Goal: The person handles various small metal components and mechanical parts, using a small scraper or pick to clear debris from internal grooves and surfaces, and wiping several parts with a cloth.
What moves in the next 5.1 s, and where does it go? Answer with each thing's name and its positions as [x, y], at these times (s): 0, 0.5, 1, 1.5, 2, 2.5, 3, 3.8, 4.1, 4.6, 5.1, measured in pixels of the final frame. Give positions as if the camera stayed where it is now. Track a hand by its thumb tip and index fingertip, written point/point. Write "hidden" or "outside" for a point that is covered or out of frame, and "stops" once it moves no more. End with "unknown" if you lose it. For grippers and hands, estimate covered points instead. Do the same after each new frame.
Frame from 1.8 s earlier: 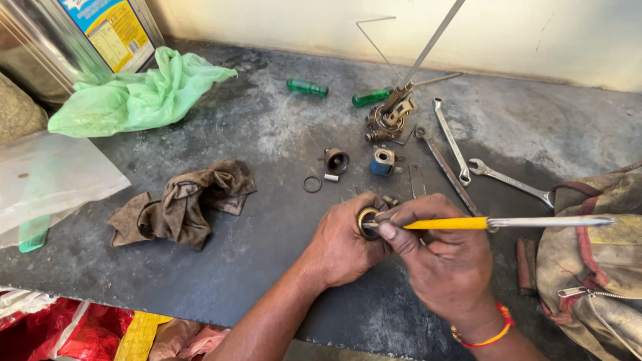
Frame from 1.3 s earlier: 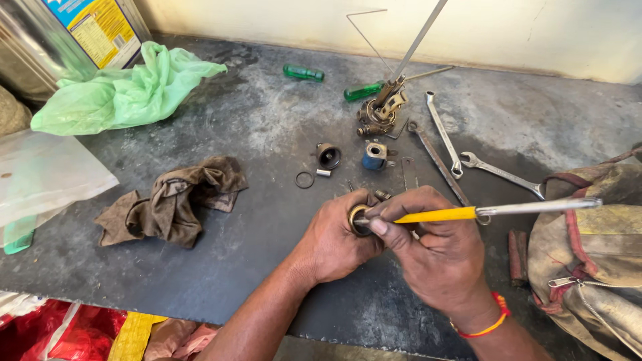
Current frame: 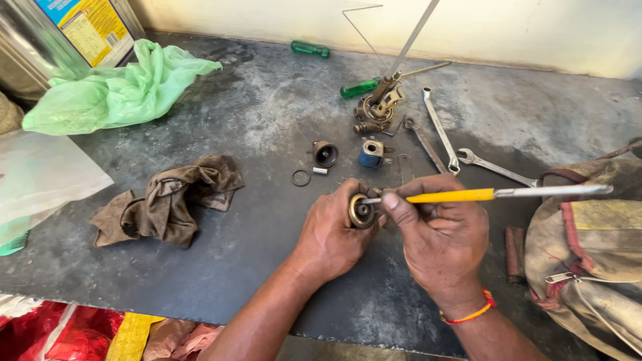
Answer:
round brass valve part: [361, 210] [356, 207] [355, 217] [360, 217] [353, 217] [354, 215] [348, 213] [356, 214] [360, 215] [354, 215] [351, 209]
yellow-handled screwdriver: [483, 195] [473, 187] [477, 212] [480, 216] [472, 200] [479, 185] [473, 206] [464, 237] [474, 212] [472, 208] [488, 208]
right hand: [388, 198]/[397, 192] [389, 194]/[399, 189] [381, 217]/[388, 208] [390, 220]/[393, 214] [382, 218]/[387, 212] [381, 211]/[388, 206] [379, 223]/[390, 216] [385, 233]/[396, 226] [387, 227]/[399, 219] [378, 220]/[386, 212] [387, 219]/[400, 212]

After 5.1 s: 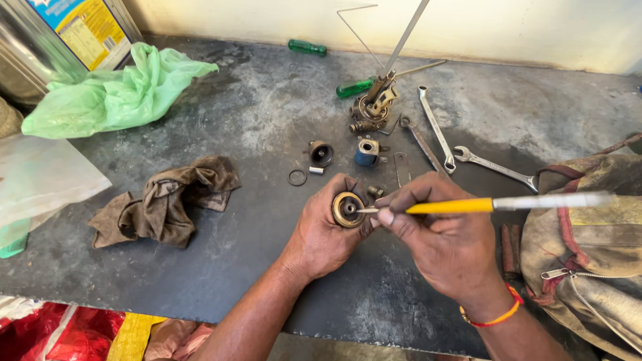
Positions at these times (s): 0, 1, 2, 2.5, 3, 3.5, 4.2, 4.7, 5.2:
round brass valve part: [348, 209] [347, 206] [352, 215] [353, 222] [354, 213] [353, 214] [356, 222] stops
yellow-handled screwdriver: [481, 206] [432, 278] [472, 215] [473, 219] [485, 195] [504, 198] [486, 202] [486, 196] [485, 214]
left hand: [382, 221]/[360, 205] [369, 219]/[358, 197] [383, 224]/[367, 210] [384, 241]/[371, 221] [382, 219]/[367, 204] [383, 223]/[370, 208] [384, 226]/[370, 215] [384, 229]/[373, 214] [384, 228]/[372, 209]
right hand: [382, 218]/[395, 211] [356, 233]/[362, 231] [377, 211]/[386, 205] [372, 231]/[378, 230] [385, 197]/[398, 191] [396, 208]/[412, 200] [384, 213]/[392, 206] stops

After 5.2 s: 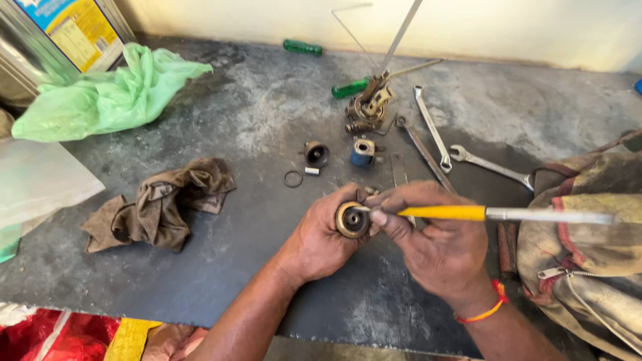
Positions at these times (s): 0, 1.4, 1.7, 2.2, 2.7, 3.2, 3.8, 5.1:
round brass valve part: [352, 220] [345, 214] [345, 210] [347, 213] [347, 213] [342, 208] [349, 217] [349, 212]
yellow-handled screwdriver: [478, 213] [460, 201] [467, 257] [475, 210] [465, 213] [471, 211] [474, 172] [472, 213]
left hand: [379, 227]/[366, 208] [366, 225]/[360, 210] [369, 219]/[357, 205] [378, 218]/[360, 202] [378, 218]/[363, 201] [375, 222]/[356, 203] [375, 219]/[360, 204] [364, 210]/[355, 201]
right hand: [380, 214]/[390, 206] [362, 211]/[375, 207] [364, 231]/[376, 227] [376, 212]/[385, 207] [369, 221]/[378, 221] [368, 209]/[376, 206] [380, 208]/[395, 203] [375, 215]/[387, 212]

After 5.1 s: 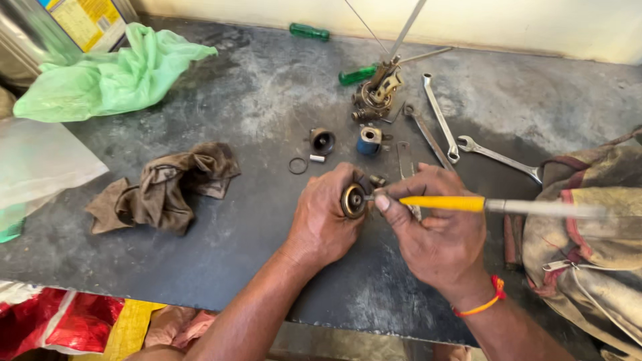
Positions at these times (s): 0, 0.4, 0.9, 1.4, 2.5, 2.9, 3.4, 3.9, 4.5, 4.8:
round brass valve part: [353, 201] [353, 200] [347, 199] [353, 189] [358, 193] [357, 194] [358, 193] stops
yellow-handled screwdriver: [480, 204] [488, 192] [482, 202] [514, 195] [469, 209] [476, 188] [471, 173] [531, 186] [511, 209] [487, 222]
left hand: [369, 199]/[360, 190] [373, 199]/[359, 185] [369, 194]/[356, 186] [374, 205]/[367, 170] [376, 203]/[370, 175] [372, 206]/[369, 175] [377, 206]/[370, 178] [384, 208]/[366, 169] [379, 209]/[366, 172] [384, 208]/[373, 170]
right hand: [380, 203]/[393, 201] [381, 197]/[392, 200] [379, 202]/[391, 203] [415, 187]/[429, 184] [379, 198]/[394, 200] [380, 189]/[392, 194] [385, 187]/[396, 193] [422, 176]/[437, 179] [403, 197]/[413, 194] [390, 198]/[402, 195]

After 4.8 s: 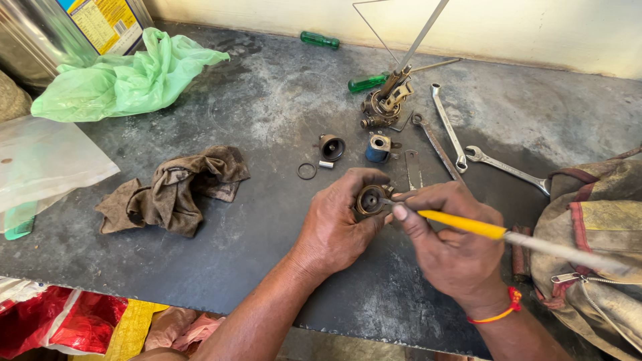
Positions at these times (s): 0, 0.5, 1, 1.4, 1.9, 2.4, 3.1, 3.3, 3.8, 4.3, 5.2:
round brass valve part: [371, 200] [373, 199] [371, 198] [365, 195] [368, 196] [371, 199] [376, 202] [378, 205] [382, 210] [385, 205] [377, 205]
yellow-handled screwdriver: [498, 232] [484, 203] [504, 189] [499, 210] [481, 228] [501, 196] [532, 190] [519, 203] [491, 186] [509, 198] [435, 174]
left hand: [392, 215]/[383, 177] [385, 217]/[377, 182] [391, 217]/[378, 179] [389, 212]/[370, 177] [392, 209]/[375, 178] [394, 215]/[379, 180] [397, 224]/[381, 187] [399, 226]/[385, 187] [398, 230]/[386, 191] [397, 228]/[392, 184] [382, 229]/[386, 179]
right hand: [400, 205]/[412, 202] [397, 198]/[412, 205] [397, 197]/[409, 200] [398, 196]/[409, 201] [386, 199]/[399, 198] [397, 201]/[408, 198] [420, 195]/[434, 189] [408, 202]/[420, 196] [394, 204]/[410, 201] [405, 199]/[415, 199] [425, 200]/[446, 177]

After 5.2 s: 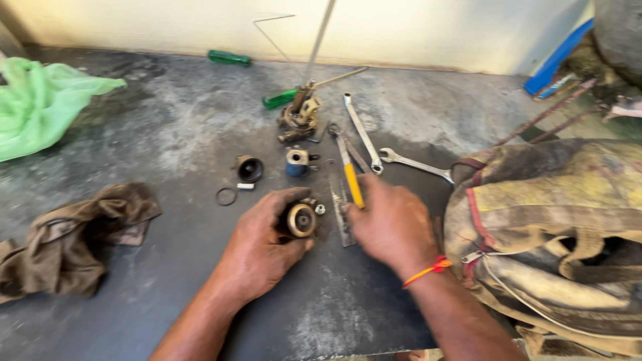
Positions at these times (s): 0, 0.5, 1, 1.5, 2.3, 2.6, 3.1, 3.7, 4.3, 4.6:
round brass valve part: [301, 220] [304, 220] [310, 228] [313, 227] [321, 227] [322, 224] [318, 224] [315, 220] [315, 225] [321, 220]
yellow-handled screwdriver: [351, 180] [315, 194] stops
folded reddish-brown sandpaper: hidden hidden [407, 240] [361, 233] [344, 228] [342, 227] [326, 236] [330, 217] [330, 219] [336, 214]
left hand: [309, 243]/[306, 192] [317, 238]/[307, 202] [329, 253]/[318, 211] [333, 256]/[319, 213] [334, 255]/[324, 224] [334, 252]/[324, 223] [331, 246]/[324, 220] [330, 242]/[318, 220] [332, 250]/[326, 214] [332, 248]/[319, 225]
right hand: [348, 206]/[364, 181] [415, 228]/[431, 203] [398, 252]/[406, 229] [362, 214]/[352, 207] [344, 232]/[343, 220] [336, 218]/[337, 209] [315, 223]/[319, 214] [323, 212]/[323, 208] [321, 211]/[322, 201] [328, 196]/[328, 190]

